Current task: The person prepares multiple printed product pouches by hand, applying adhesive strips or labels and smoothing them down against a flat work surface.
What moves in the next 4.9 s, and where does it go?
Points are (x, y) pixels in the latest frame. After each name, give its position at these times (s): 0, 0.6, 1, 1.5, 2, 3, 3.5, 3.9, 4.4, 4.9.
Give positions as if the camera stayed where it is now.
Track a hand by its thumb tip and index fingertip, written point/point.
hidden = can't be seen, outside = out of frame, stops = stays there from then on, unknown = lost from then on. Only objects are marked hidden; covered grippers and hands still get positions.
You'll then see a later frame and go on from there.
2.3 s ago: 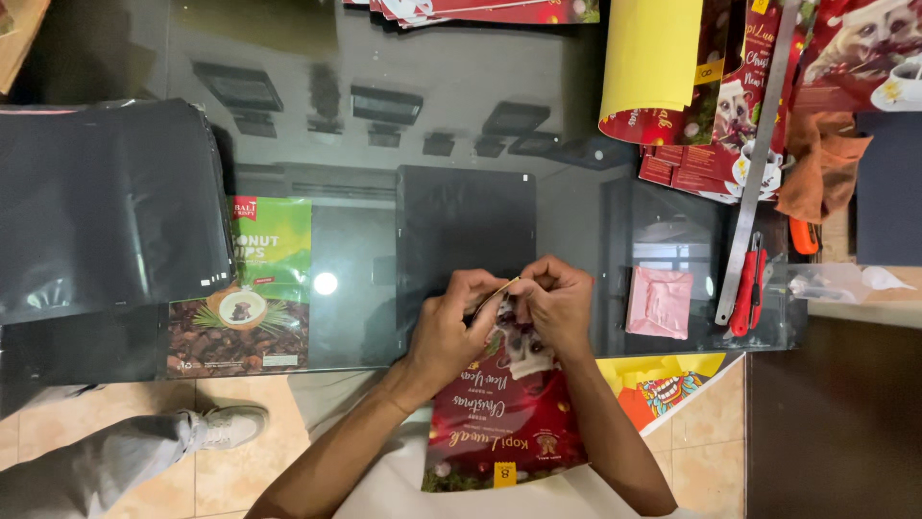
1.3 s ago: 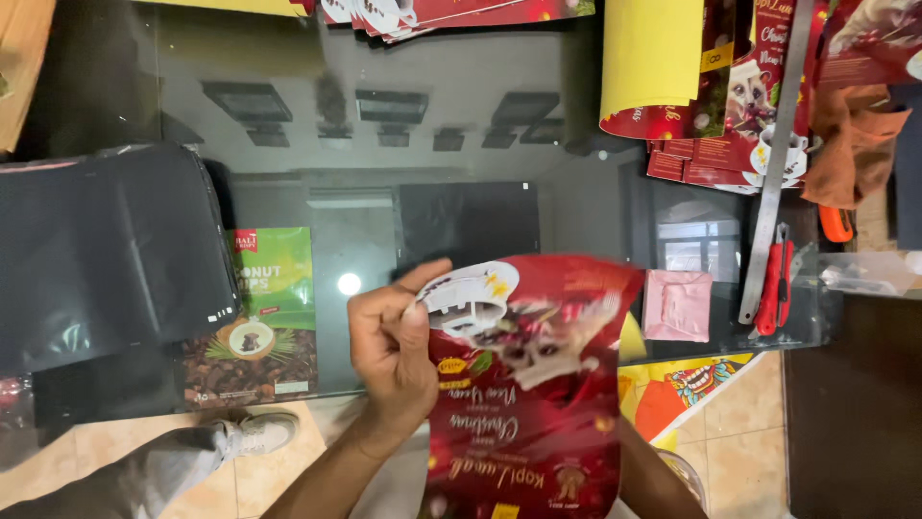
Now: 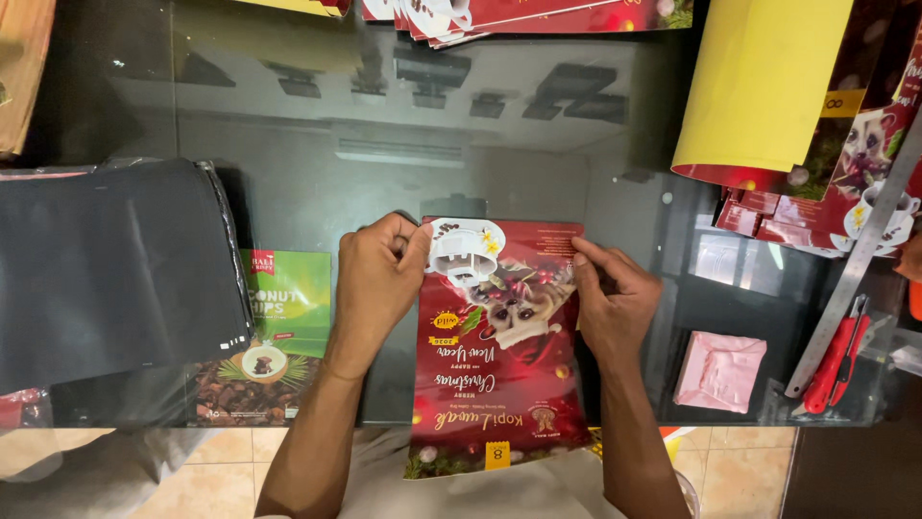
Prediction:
red Christmas front label with civet picture: (498, 343) (502, 345) (502, 346) (495, 347) (544, 342) (544, 368) (461, 268) (491, 348) (527, 308) (523, 329)
black plastic pouch: (498, 332) (498, 332) (498, 332) (498, 382) (590, 391) (563, 400) (585, 383) (508, 395) (537, 349) (532, 372)
yellow backing sheet: hidden hidden hidden hidden (643, 352) (518, 270) (462, 359) (863, 402) (842, 411) (842, 411)
left hand: (425, 227)/(425, 257) (424, 228)/(424, 254) (425, 230)/(424, 256) (424, 241)/(406, 246) (449, 415)/(471, 384) (441, 442)/(456, 295) (437, 372)/(453, 287) (452, 351)/(409, 283) (542, 340)/(529, 269) (477, 449)/(460, 335)
right hand: (579, 255)/(573, 240) (581, 253)/(574, 239) (582, 255)/(576, 240) (547, 284)/(568, 256) (463, 357)/(491, 255) (755, 366)/(749, 351) (513, 365)/(524, 368) (897, 472)/(900, 502) (508, 320)/(518, 251) (642, 323)/(729, 257)

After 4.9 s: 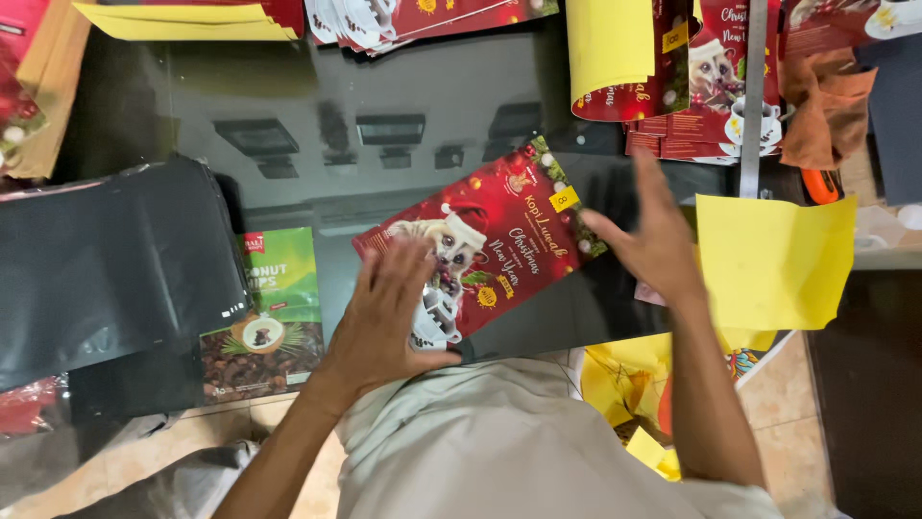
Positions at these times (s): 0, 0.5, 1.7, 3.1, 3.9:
red Christmas front label with civet picture: (480, 245) (487, 225) (488, 220) (470, 211) (476, 221)
black plastic pouch: (483, 248) (489, 230) (491, 224) (472, 215) (476, 224)
pink square squeegee pad: (651, 288) (578, 331) (482, 144) (389, 173) (487, 407)
left hand: (464, 368)/(427, 257) (510, 377)/(526, 337) (524, 352)/(552, 324) (513, 353)/(542, 325) (453, 300)/(423, 181)
right hand: (580, 227)/(631, 157) (603, 351)/(574, 306) (521, 160)/(476, 130) (403, 164)/(384, 154) (478, 401)/(470, 379)

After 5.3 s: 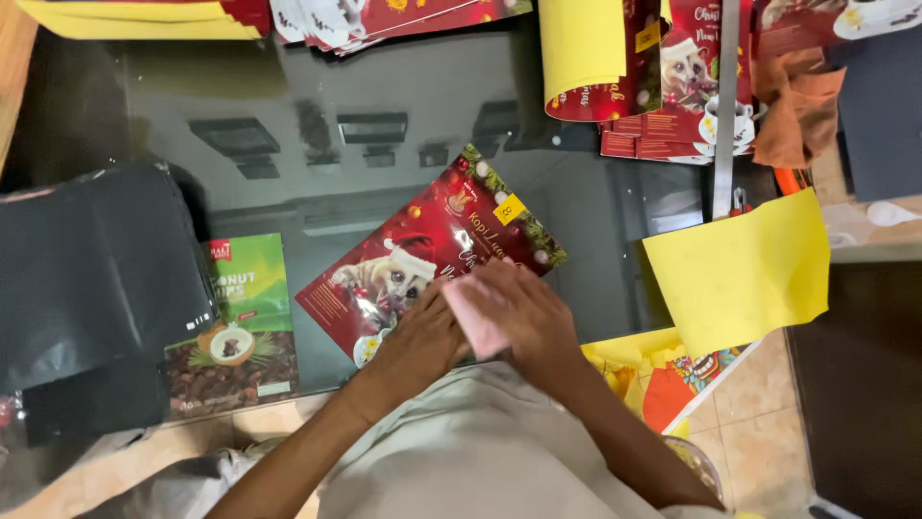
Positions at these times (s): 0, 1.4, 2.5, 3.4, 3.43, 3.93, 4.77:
red Christmas front label with civet picture: (429, 259) (420, 285) (417, 266) (425, 295) (425, 300) hidden hidden
black plastic pouch: (429, 262) (423, 288) (420, 269) (424, 296) (424, 300) (432, 255) (425, 258)
pink square squeegee pad: (478, 314) (596, 326) (570, 289) (604, 268) stops
left hand: (489, 343)/(482, 317) (515, 280)/(500, 230) (531, 281)/(481, 179) (423, 415)/(360, 306) (418, 419)/(367, 316) (348, 164)/(328, 148) (173, 52)/(193, 48)
right hand: (486, 306)/(469, 290) (588, 326)/(570, 294) (562, 278)/(544, 273) (454, 246)/(455, 182) (453, 249)/(452, 188) (542, 322)/(526, 305) (401, 326)/(397, 259)

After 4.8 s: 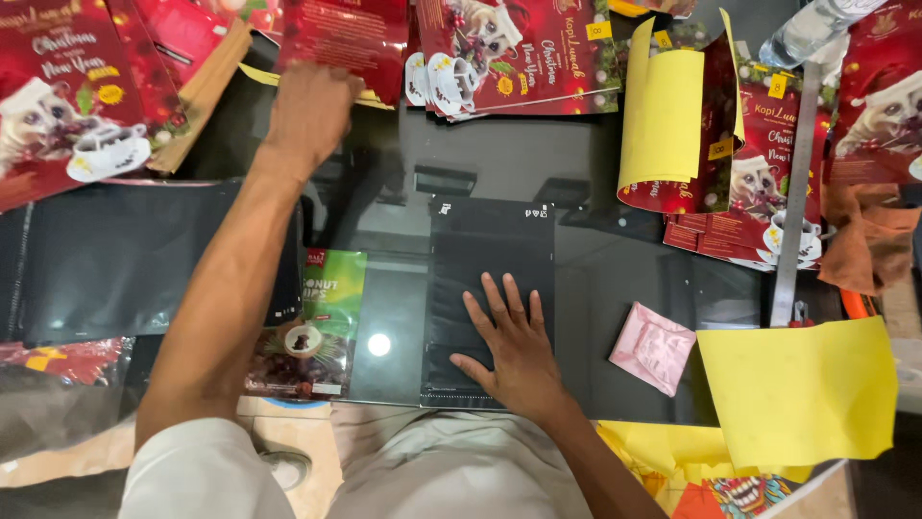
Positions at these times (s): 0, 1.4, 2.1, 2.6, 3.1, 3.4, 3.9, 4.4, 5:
black plastic pouch: (490, 300) (491, 314) (496, 315) (517, 290) stops
red back label with barcode: hidden hidden hidden hidden (534, 293) (551, 346) (515, 367) (518, 428) (530, 435)
yellow backing sheet: hidden hidden hidden hidden (553, 288) (593, 388) (580, 458) (522, 504) outside
stack of red labels with curled yellow backing: (334, 55) (307, 54) (317, 68) (326, 82) stops
left hand: (332, 101)/(346, 100) (370, 91)/(402, 72) unknown
right hand: (454, 357)/(465, 296) (524, 322)/(530, 278) (521, 325)/(525, 288) (577, 303)/(563, 270) (682, 288)/(596, 284) (622, 324)/(608, 312) (567, 370)/(572, 344) (523, 362)/(534, 336) (522, 350)/(524, 336)

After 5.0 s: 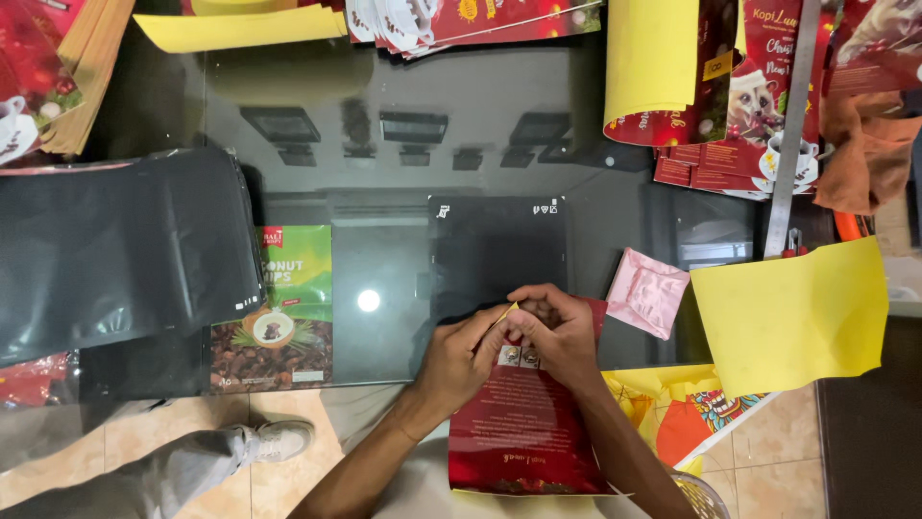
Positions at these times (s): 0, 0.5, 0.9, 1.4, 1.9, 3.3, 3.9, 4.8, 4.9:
black plastic pouch: (497, 259) (497, 259) (497, 259) (497, 259) (497, 259) hidden (507, 284) (524, 274) (532, 269)
red back label with barcode: (524, 401) (521, 400) (516, 447) (515, 369) (509, 306) (508, 291) (502, 291) (518, 263) (523, 257)
yellow backing sheet: (526, 493) (507, 306) (584, 387) hidden hidden hidden hidden hidden hidden
left hand: (506, 321)/(521, 305) (498, 328)/(500, 319) (536, 393)/(538, 379) (433, 296)/(431, 295) (440, 217)/(437, 233) (436, 203)/(437, 229) (427, 215)/(442, 210) (420, 343)/(442, 327) (404, 281)/(413, 242)
right hand: (509, 312)/(511, 296) (521, 325)/(517, 290) (574, 380)/(562, 381) (637, 359)/(585, 296) (564, 228)/(582, 198) (562, 213)/(559, 200) (518, 240)/(546, 218) (393, 208)/(418, 163) (410, 227)/(417, 162)

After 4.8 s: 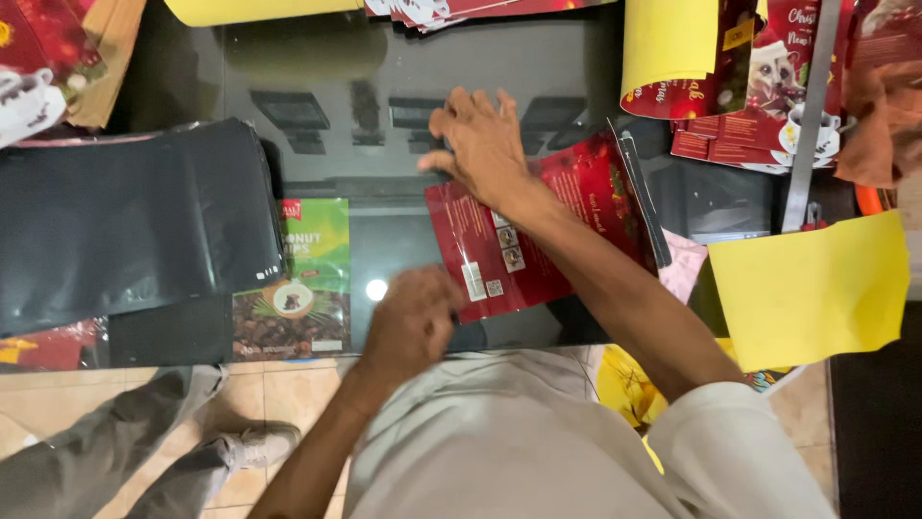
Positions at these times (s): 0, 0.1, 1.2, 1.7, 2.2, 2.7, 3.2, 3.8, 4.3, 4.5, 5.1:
black plastic pouch: (547, 231) (559, 224) (671, 276) (555, 281) (525, 276) (527, 276) (581, 220) (580, 214) (579, 214) (569, 207) (567, 212)
pink square squeegee pad: (681, 265) (681, 265) (681, 265) (681, 265) (681, 265) (657, 268) (551, 328) (563, 308) (571, 174) (545, 353) (537, 281)
red back label with barcode: (536, 231) (541, 225) (481, 236) (501, 267) (482, 267) (487, 265) (561, 218) stops
yellow backing sheet: hidden hidden (510, 244) (845, 342) (841, 333) stops
left hand: (438, 309)/(460, 293) (424, 245)/(433, 205) (493, 236)/(496, 222) (485, 269)/(448, 208) (532, 277)/(527, 221) (436, 317)/(434, 261) (553, 373)/(576, 340) (557, 357)/(581, 352) (561, 359)/(586, 345) (565, 358)/(575, 351) (552, 357)/(581, 344)
right hand: (411, 174)/(436, 130) (428, 193)/(435, 128) (517, 281)/(507, 266) outside (518, 278)/(556, 221) (607, 338)/(655, 245) (571, 349)/(558, 304) (588, 301)/(570, 273) (601, 201)/(581, 184) (571, 347)/(549, 315) (582, 298)/(560, 270)

